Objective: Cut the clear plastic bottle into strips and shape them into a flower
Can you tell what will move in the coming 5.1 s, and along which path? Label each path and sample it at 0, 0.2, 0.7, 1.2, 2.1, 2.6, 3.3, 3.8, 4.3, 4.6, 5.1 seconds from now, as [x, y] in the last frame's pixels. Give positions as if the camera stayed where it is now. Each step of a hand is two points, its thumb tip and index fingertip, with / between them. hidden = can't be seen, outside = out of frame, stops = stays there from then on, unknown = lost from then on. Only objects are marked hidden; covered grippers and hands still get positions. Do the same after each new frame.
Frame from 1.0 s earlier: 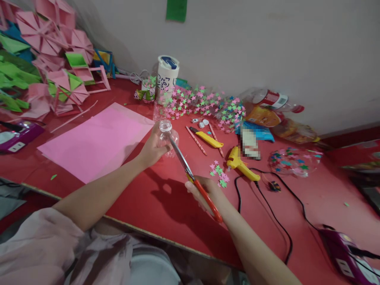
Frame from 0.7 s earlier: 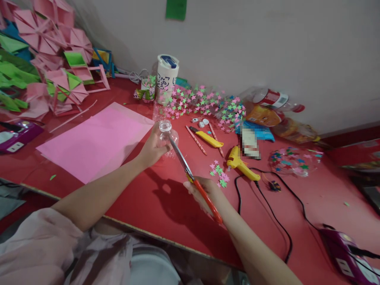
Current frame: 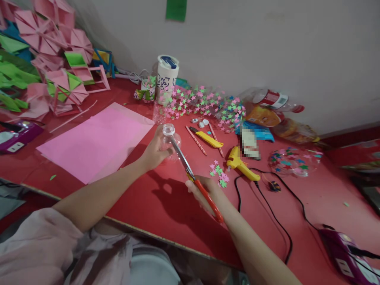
clear plastic bottle top cut into strips: [170, 142] [170, 143] [170, 142] [167, 139] [163, 134] [159, 137] [171, 127] [184, 136] [181, 136] [176, 134] [184, 132]
scissors with red and yellow handles: [194, 179] [194, 179] [194, 178] [196, 175] [218, 166] [200, 154] [182, 140] [183, 143] stops
right hand: [181, 181]/[195, 192] [180, 181]/[196, 192] [179, 181]/[196, 192] [181, 179]/[196, 186] [219, 176]/[214, 170] [199, 163]/[203, 161] [178, 145]/[181, 139] [177, 145]/[178, 143] [175, 147]/[180, 140] [175, 147]/[183, 138] [190, 141]/[187, 138]

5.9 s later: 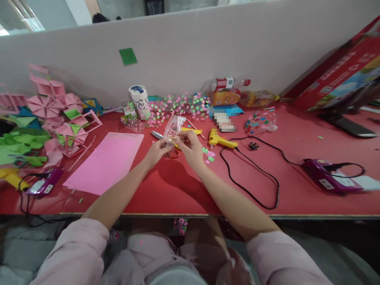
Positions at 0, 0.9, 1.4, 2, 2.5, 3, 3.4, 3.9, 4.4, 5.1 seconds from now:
right hand: [178, 140]/[176, 137] [172, 143]/[174, 145] [173, 144]/[173, 147] [171, 146]/[169, 150] [177, 141]/[173, 142] [174, 143]/[172, 143] [174, 145]/[171, 142] [173, 145]/[175, 145] [176, 144]/[173, 142] [175, 143]/[172, 140]

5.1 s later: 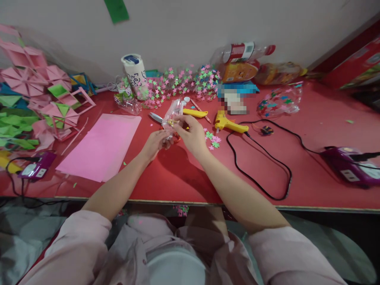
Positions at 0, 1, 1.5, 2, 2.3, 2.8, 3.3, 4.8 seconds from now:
right hand: [176, 126]/[172, 122] [176, 126]/[177, 125] [175, 125]/[173, 124] [174, 129]/[174, 131] [172, 129]/[172, 132] [170, 130]/[169, 133] [177, 125]/[172, 126] [176, 125]/[170, 120]

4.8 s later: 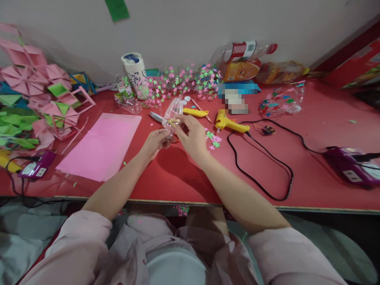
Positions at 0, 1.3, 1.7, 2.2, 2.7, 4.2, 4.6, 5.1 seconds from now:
right hand: [177, 125]/[171, 119] [172, 129]/[168, 132] [177, 125]/[170, 124] [177, 125]/[172, 125] [177, 125]/[172, 123] [174, 129]/[175, 122] [175, 128]/[174, 124] [173, 129]/[170, 132]

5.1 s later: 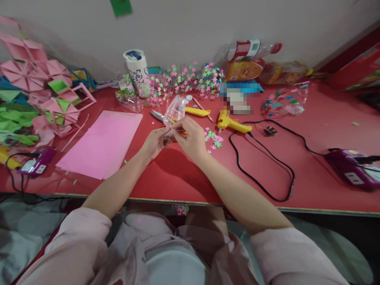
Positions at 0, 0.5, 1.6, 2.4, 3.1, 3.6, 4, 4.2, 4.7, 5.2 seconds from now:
clear plastic bottle top cut into strips: [175, 113] [167, 113] [174, 112] [174, 114] [175, 112] stops
right hand: [176, 128]/[172, 131] [174, 130]/[167, 132] [178, 125]/[175, 125] [173, 129]/[171, 133] [182, 123]/[176, 123] [179, 124]/[174, 122] [176, 126]/[174, 129] [175, 128]/[171, 132] [173, 130]/[169, 133] [182, 126]/[174, 125]

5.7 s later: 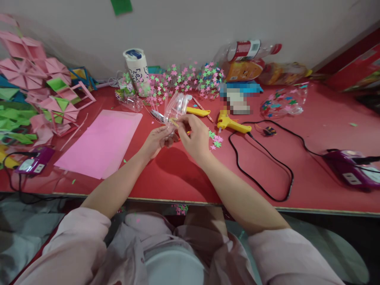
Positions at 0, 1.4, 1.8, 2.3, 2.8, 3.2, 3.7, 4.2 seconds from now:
clear plastic bottle top cut into strips: [175, 112] [173, 114] [173, 112] [173, 110] [174, 110] [175, 112] [176, 110] [166, 108]
left hand: [174, 127]/[176, 131] [173, 127]/[173, 133] [172, 127]/[171, 133] [173, 125]/[173, 127] [173, 127]/[174, 128] [175, 126]/[172, 131] [174, 125]/[172, 131] [171, 126]/[168, 120]
right hand: [181, 125]/[176, 124] [173, 127]/[170, 130] [172, 127]/[169, 131] [182, 124]/[173, 121] [180, 124]/[175, 121] [175, 127]/[173, 128] [175, 126]/[171, 129] [179, 129]/[168, 129]

